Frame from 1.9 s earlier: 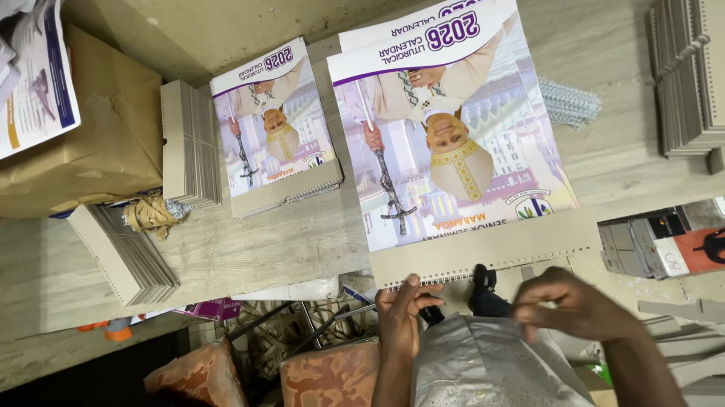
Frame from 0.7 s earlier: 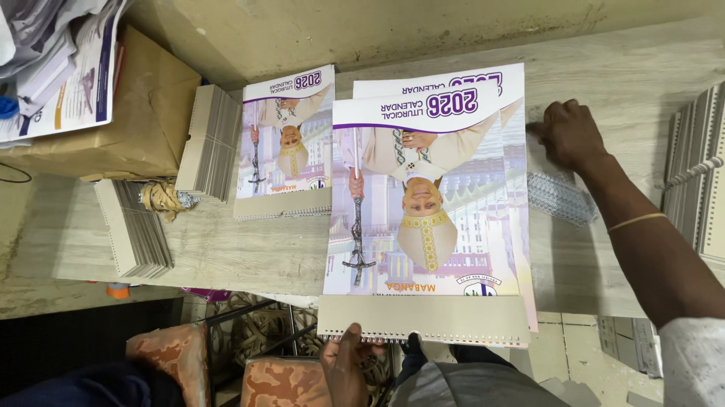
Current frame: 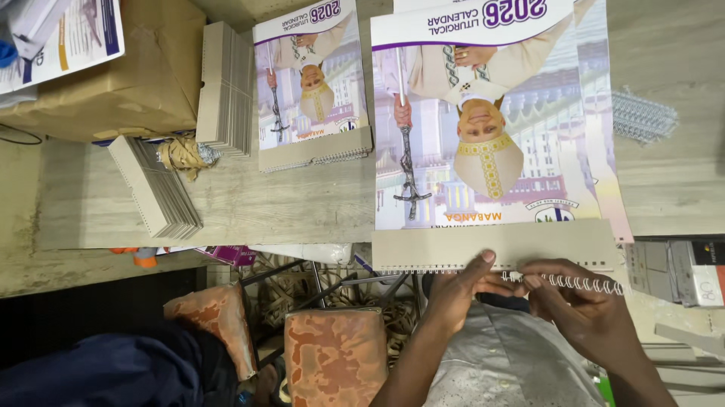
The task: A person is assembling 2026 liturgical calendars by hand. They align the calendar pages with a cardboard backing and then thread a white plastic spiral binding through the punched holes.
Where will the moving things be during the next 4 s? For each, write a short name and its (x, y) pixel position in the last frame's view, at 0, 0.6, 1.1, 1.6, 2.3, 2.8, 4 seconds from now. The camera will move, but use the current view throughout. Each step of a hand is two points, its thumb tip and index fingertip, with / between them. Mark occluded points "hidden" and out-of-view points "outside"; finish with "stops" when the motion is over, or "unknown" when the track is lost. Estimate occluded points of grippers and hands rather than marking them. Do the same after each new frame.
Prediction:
2026 calendar with cardboard backing: (487, 133) (483, 146) (485, 143) (489, 145) (253, 97) (273, 79) (300, 88)
2026 calendar pages: (600, 113) (600, 113) (600, 113) (600, 113) (600, 113) (600, 113) (500, 103)
white spiral binding: (564, 282) (540, 281) (549, 274) (553, 275) (331, 214) (323, 149) (329, 156)
left hand: (494, 261)/(508, 287) (504, 282)/(502, 292) (500, 283)/(493, 289) (510, 284)/(488, 299) (242, 219)/(245, 229) (258, 149)/(251, 161) (443, 225)/(446, 227)
right hand: (535, 288)/(525, 290) (517, 285)/(539, 284) (539, 279)/(533, 298) (580, 269)/(578, 290) (339, 211)/(325, 248) (329, 144)/(333, 155) (510, 331)/(487, 294)

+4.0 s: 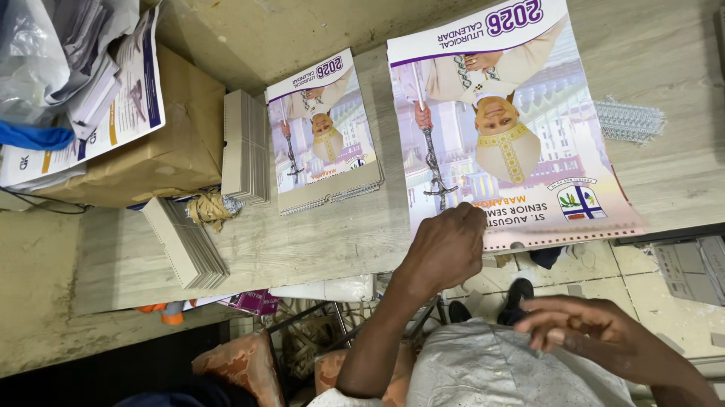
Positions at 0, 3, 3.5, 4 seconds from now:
2026 calendar pages: (504, 124) (531, 106) (504, 157) (538, 140)
left hand: (470, 242)/(473, 243) (439, 204)/(432, 229) (435, 276)/(430, 294) (450, 298)/(462, 291)
right hand: (556, 340)/(526, 306) (643, 134)/(627, 147) unknown

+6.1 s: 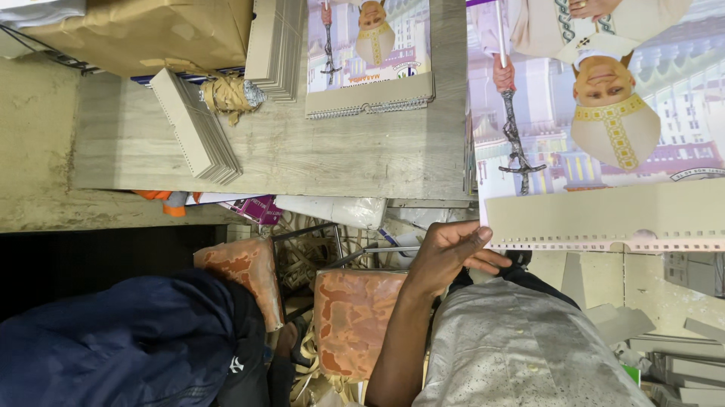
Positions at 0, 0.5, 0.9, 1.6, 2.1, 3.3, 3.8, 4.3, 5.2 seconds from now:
2026 calendar pages: (600, 102) (597, 105) (598, 94) (567, 102) (562, 107) (581, 91) (579, 89) (572, 97) (541, 116)
punched cardboard strip: hidden (607, 221) (621, 221) (584, 239) (574, 238) (592, 222) (584, 220) (579, 225) (544, 245)
left hand: (490, 240)/(501, 232) (485, 245)/(499, 238) (478, 243)/(487, 245) (456, 250)/(454, 238) (449, 246)/(432, 237) (467, 227)/(478, 230) (464, 223)/(474, 219) (459, 229)/(459, 220) (428, 247)/(427, 239)

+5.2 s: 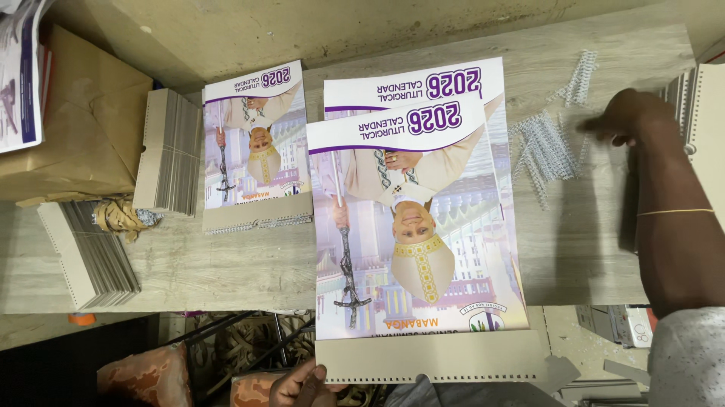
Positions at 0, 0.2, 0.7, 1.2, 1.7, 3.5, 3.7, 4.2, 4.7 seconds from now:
2026 calendar pages: (415, 232) (415, 235) (415, 230) (407, 257) (395, 265) (406, 225) (406, 220) (399, 220) (401, 216)
punched cardboard strip: (428, 357) (431, 359) (434, 356) (434, 366) (423, 371) (411, 341) (405, 338) (400, 340) (398, 336)
white spiral binding: hidden (604, 130) (558, 362) outside outside (347, 357) (344, 353) (337, 355) (335, 352)
white spiral binding: hidden hidden hidden hidden hidden hidden hidden (551, 172) (571, 153)
left hand: (317, 376)/(322, 361) (322, 372)/(330, 360) (330, 370)/(348, 374) (341, 378)/(356, 372) (341, 378)/(349, 387) (339, 355)/(341, 363) (337, 349)/(337, 365) (331, 351)/(331, 368) (331, 350)/(342, 367)
right hand: (575, 134)/(605, 149) (598, 147)/(616, 138) (564, 363)/(542, 353) outside outside/(352, 398) (599, 261)/(575, 276) (546, 179)/(531, 167) (556, 160)/(560, 172) (579, 151)/(579, 149)

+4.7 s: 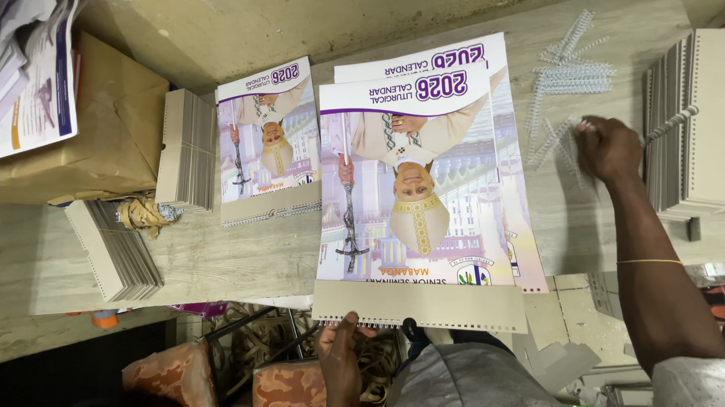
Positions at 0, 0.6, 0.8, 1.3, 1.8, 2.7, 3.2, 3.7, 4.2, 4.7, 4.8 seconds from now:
2026 calendar pages: (413, 192) (422, 192) (421, 196) (423, 196) (421, 192) (428, 186) (428, 187) (425, 185) (425, 183) (306, 248) (265, 214)
punched cardboard strip: (417, 306) (437, 301) (438, 301) (438, 303) (434, 299) (437, 292) (435, 294) (432, 290) (432, 290) (297, 309) (267, 282)
white spiral binding: (357, 324) (379, 317) (379, 320) (382, 319) (378, 314) (380, 310) (378, 313) (379, 311) (377, 309) (250, 305) (226, 304)
white spiral binding: (575, 124) (528, 360) (498, 340) (475, 346) (486, 316) (492, 310) (491, 311) (486, 307) (489, 308) (335, 295) (308, 293)
left hand: (353, 322)/(364, 339) (414, 322)/(434, 338) (413, 322)/(436, 338) (429, 336)/(435, 347) (432, 335)/(430, 347) (438, 325)/(440, 327) (438, 324)/(438, 338) (439, 326)/(439, 329) (434, 322)/(441, 336) (223, 331)/(219, 349) (211, 314)/(213, 334)
right hand: (584, 121)/(583, 120) (486, 373)/(485, 394) (458, 348)/(454, 352) (440, 348)/(444, 337) (463, 332)/(459, 341) (487, 330)/(481, 337) (511, 326)/(507, 328) (512, 326)/(508, 328) (503, 325)/(500, 355) (345, 350)/(342, 367) (313, 316)/(319, 338)

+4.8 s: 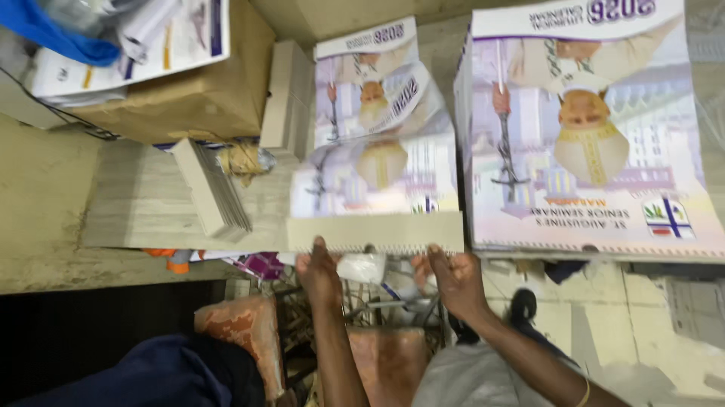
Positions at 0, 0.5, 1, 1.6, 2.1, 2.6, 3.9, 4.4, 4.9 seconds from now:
2026 calendar pages: (379, 167) (365, 122) (373, 114) stops
2026 calendar pages: (587, 127) (587, 127) (587, 127) (573, 135) (573, 192) (566, 190) (586, 182) (590, 182) (584, 176)
punched cardboard strip: (375, 233) (362, 171) (371, 171) stops
punched cardboard strip: hidden hidden hidden hidden outside outside hidden (610, 301) (629, 301)
white spiral binding: (331, 251) (333, 190) (341, 185) stops
white spiral binding: (413, 249) (393, 177) (398, 178) stops
left hand: (326, 253)/(323, 273) (323, 181)/(304, 192) (570, 254)/(558, 216) (560, 248)/(545, 248) (561, 307)/(568, 302) (514, 287)/(512, 272) (499, 309)/(504, 317) (492, 309)/(500, 315) (483, 313)/(486, 309)
right hand: (433, 263)/(436, 286) (397, 174)/(391, 187) (439, 301)/(435, 300) (590, 351)/(564, 321) outside outside unknown

